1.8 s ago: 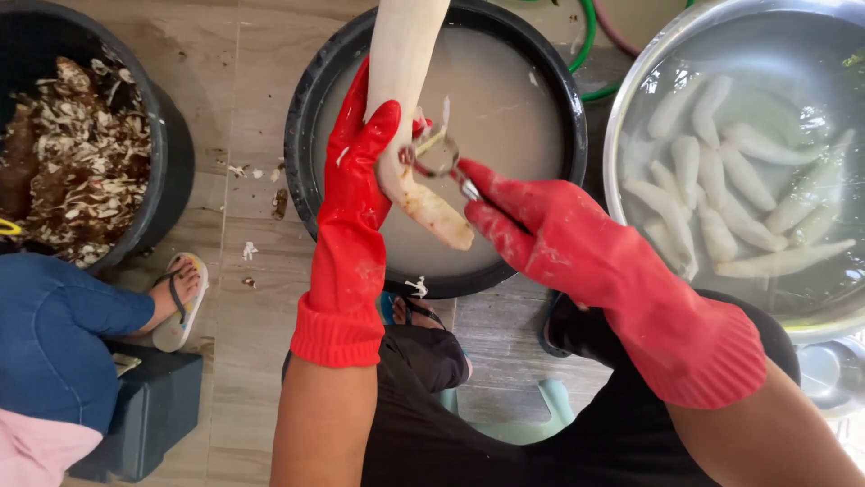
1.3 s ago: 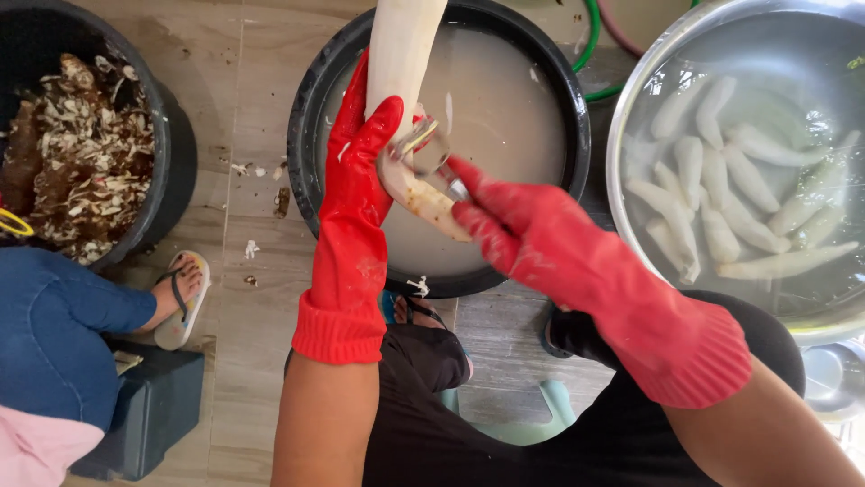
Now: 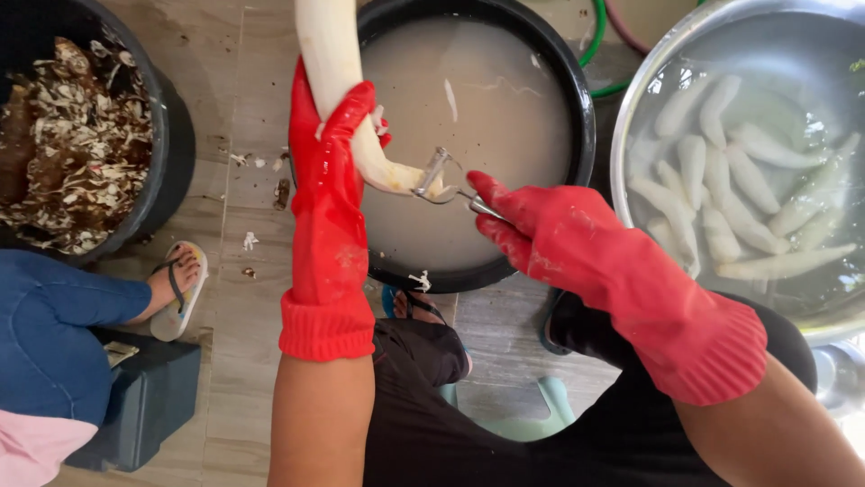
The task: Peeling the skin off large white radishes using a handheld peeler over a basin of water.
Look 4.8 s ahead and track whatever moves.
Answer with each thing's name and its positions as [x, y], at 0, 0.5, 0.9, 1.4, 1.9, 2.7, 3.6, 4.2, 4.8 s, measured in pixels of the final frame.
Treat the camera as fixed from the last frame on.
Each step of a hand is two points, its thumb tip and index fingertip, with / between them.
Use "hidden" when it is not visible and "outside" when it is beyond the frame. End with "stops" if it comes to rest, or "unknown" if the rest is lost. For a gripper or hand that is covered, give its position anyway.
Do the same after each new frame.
long curved white root: [337, 78] [333, 78] [312, 75] [353, 81] [367, 78] [384, 86] [345, 72] [351, 87] [364, 92]
metal Y-shaped peeler: [451, 187] [451, 190] [465, 197] [454, 203] [439, 197] hidden [428, 165] [442, 202] [476, 213]
left hand: [372, 94]/[323, 52] [366, 97]/[316, 65] [348, 97]/[297, 67] [359, 89]/[344, 60] [373, 90]/[370, 55] [406, 133]/[362, 61] [369, 89]/[354, 66] [367, 107]/[372, 86] [384, 119]/[382, 93]
right hand: [490, 225]/[476, 176] [489, 230]/[474, 178] [507, 232]/[487, 197] [486, 229]/[472, 189] [477, 223]/[461, 184] [531, 242]/[536, 235] [460, 170]/[466, 184] [487, 224]/[471, 188] [514, 229]/[508, 209]

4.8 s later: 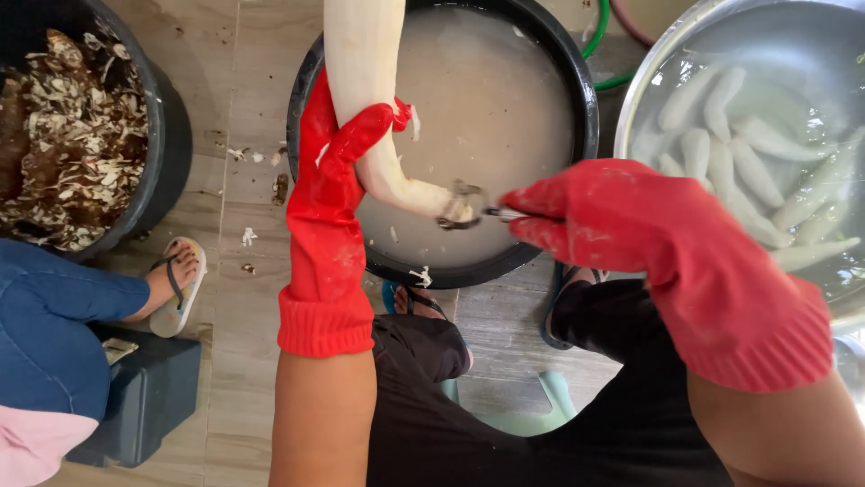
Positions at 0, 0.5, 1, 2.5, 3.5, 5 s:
long curved white root: [362, 84] [365, 71] [352, 79] hidden [458, 99] [454, 63]
metal Y-shaped peeler: [477, 208] [472, 211] [503, 206] [543, 109] [526, 81] [477, 117]
left hand: [383, 112]/[381, 85] [404, 128]/[364, 54] [392, 131]/[354, 61] [456, 219]/[433, 221] [465, 171]/[442, 134] [466, 145]/[444, 107]
right hand: [517, 225]/[510, 204] [515, 232]/[496, 205] [509, 191]/[515, 217] [584, 153]/[584, 130] [536, 136]/[533, 102] [513, 158]/[503, 135]

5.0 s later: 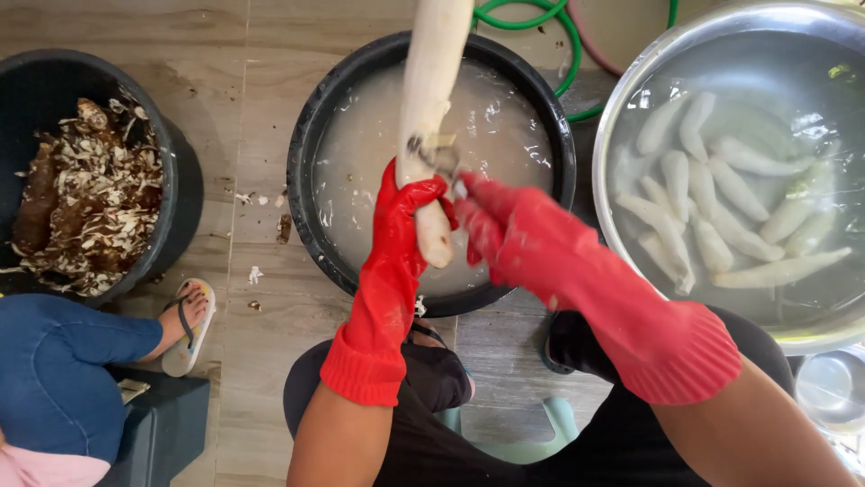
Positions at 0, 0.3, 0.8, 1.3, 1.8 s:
metal Y-shaped peeler: [441, 160] [494, 80] [473, 125] [447, 142] [454, 126]
left hand: [439, 183]/[420, 149] [436, 188]/[413, 152] [453, 191]/[414, 144] [449, 182]/[400, 138] [437, 182]/[428, 148]
right hand: [474, 195]/[468, 173] [501, 141]/[506, 116] [483, 174]/[493, 141] [464, 199]/[463, 176] [472, 179]/[475, 144]

